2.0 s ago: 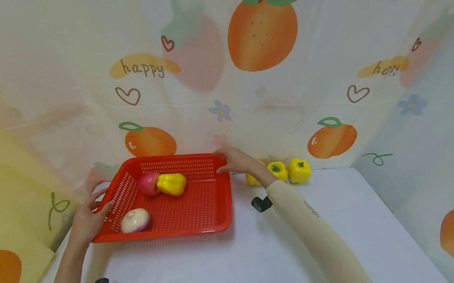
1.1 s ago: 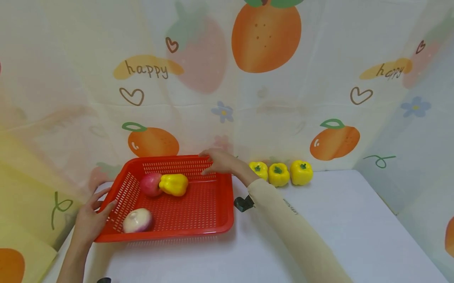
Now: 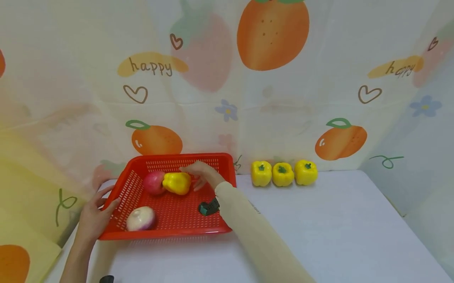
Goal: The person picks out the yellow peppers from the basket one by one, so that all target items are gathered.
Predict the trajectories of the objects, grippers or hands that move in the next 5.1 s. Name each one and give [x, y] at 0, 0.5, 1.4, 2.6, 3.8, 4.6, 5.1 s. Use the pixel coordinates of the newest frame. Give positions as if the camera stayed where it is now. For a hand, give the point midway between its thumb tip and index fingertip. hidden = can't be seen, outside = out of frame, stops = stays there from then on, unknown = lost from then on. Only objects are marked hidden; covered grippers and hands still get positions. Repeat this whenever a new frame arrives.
yellow bell pepper: [177, 183] [175, 184] [170, 193] [180, 182] [191, 170] [203, 158] [214, 157]
right hand: [181, 170] [176, 174] [167, 185] [174, 177] [185, 167] [197, 156] [208, 154]

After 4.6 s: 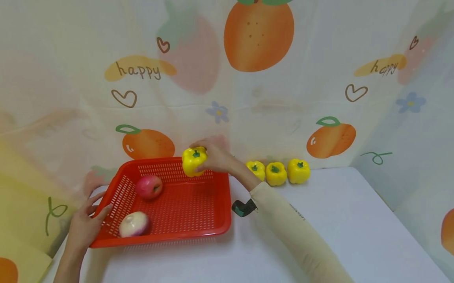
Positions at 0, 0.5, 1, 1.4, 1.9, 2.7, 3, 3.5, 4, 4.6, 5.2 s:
yellow bell pepper: [194, 161] [206, 159] [216, 157] [225, 157] [238, 155] [252, 157] [256, 156] [267, 155] [275, 155] [286, 154] [295, 153]
right hand: [189, 159] [200, 156] [210, 154] [219, 154] [232, 152] [246, 153] [251, 153] [261, 153] [269, 152] [280, 151] [289, 150]

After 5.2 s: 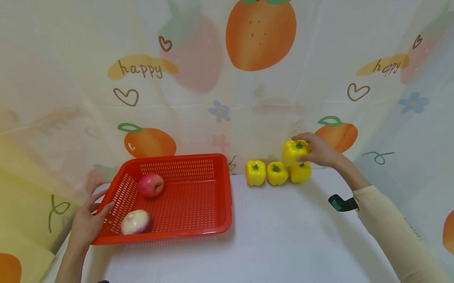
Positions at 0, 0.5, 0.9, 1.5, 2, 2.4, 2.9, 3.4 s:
yellow bell pepper: [296, 153] [305, 152] [315, 152] [326, 158] [322, 166] [320, 170] stops
right hand: [290, 149] [299, 149] [308, 150] [320, 154] [316, 162] [314, 167] [314, 168] [320, 169]

